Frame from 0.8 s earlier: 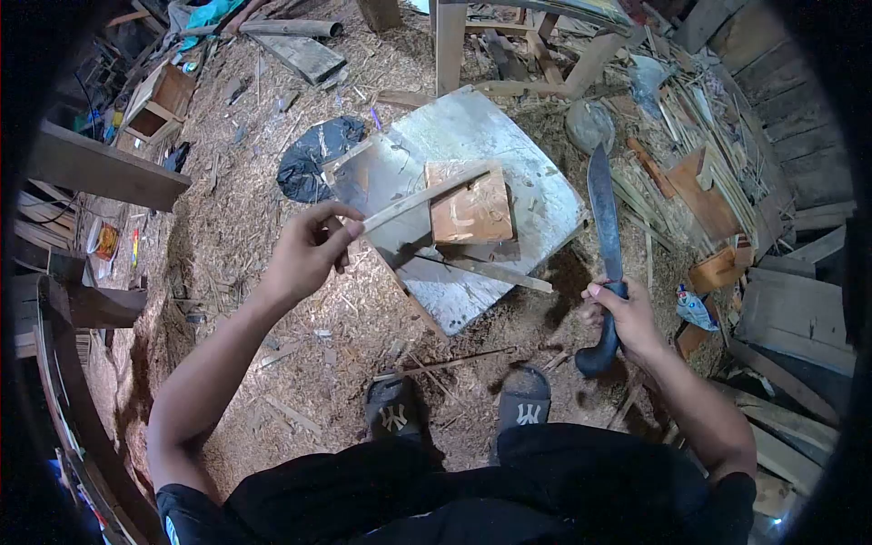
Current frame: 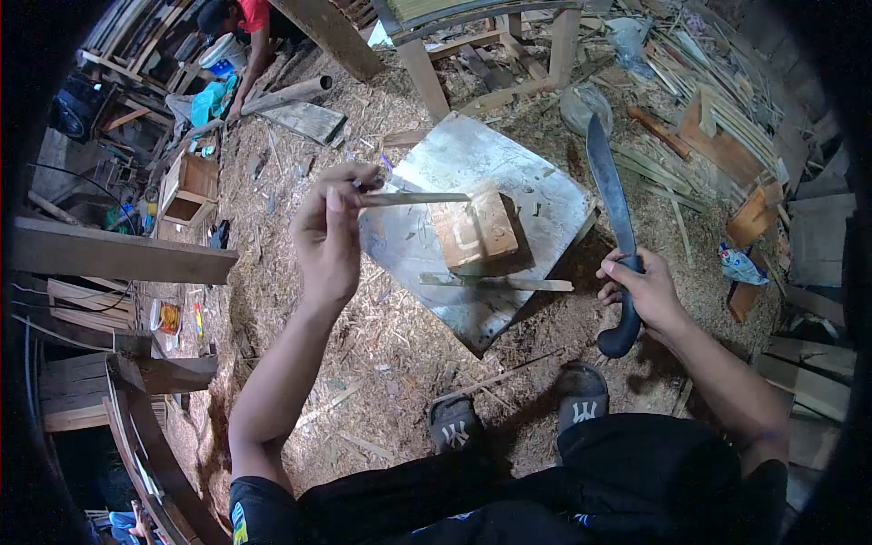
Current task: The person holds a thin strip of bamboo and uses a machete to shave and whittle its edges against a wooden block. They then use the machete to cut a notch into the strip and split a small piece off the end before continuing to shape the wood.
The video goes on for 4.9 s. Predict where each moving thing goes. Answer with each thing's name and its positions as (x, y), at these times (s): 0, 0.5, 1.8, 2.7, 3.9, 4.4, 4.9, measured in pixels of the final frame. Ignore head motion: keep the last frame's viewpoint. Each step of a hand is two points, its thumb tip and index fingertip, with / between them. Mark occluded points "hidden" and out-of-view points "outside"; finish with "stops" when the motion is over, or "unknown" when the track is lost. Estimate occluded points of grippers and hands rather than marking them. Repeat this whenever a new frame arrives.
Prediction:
machete with black handle: (623, 232) (609, 236) (499, 226) (490, 217) (508, 186) stops
thin bamboo strip: (402, 199) (427, 189) (435, 233) (443, 235) stops
left hand: (339, 184)/(366, 190) (320, 159)/(418, 161) (324, 237)/(392, 282) (375, 222)/(389, 278) (381, 206)/(390, 267) stops
right hand: (608, 260)/(609, 257) (600, 263)/(600, 266) (539, 289)/(529, 238) (539, 278)/(525, 236) (543, 254)/(531, 203) (546, 261)/(536, 212) (549, 264)/(533, 214)

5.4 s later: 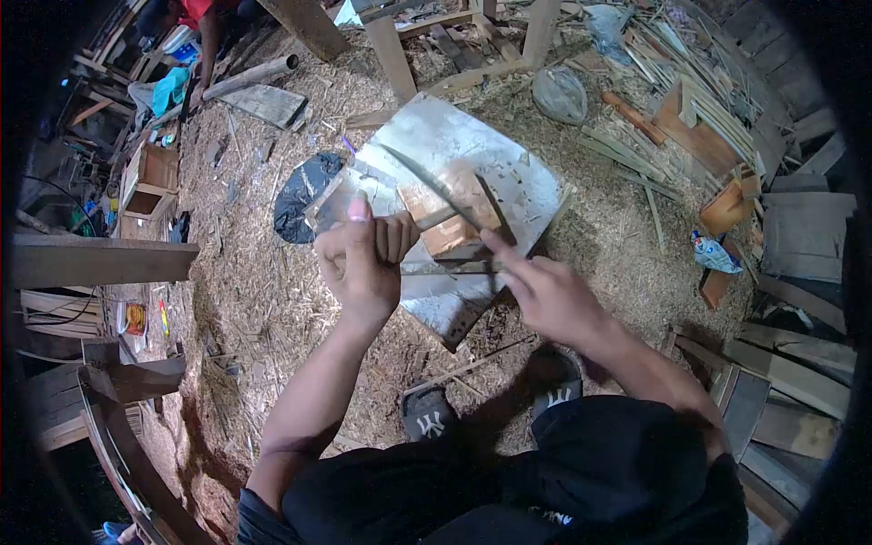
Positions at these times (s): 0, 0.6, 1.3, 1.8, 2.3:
machete with black handle: (452, 208) (468, 198) (469, 196) (472, 184) (460, 203)
left hand: (350, 196)/(362, 266) (355, 189)/(368, 263) (385, 215)/(377, 271) (394, 233)/(387, 277) (349, 200)/(382, 260)

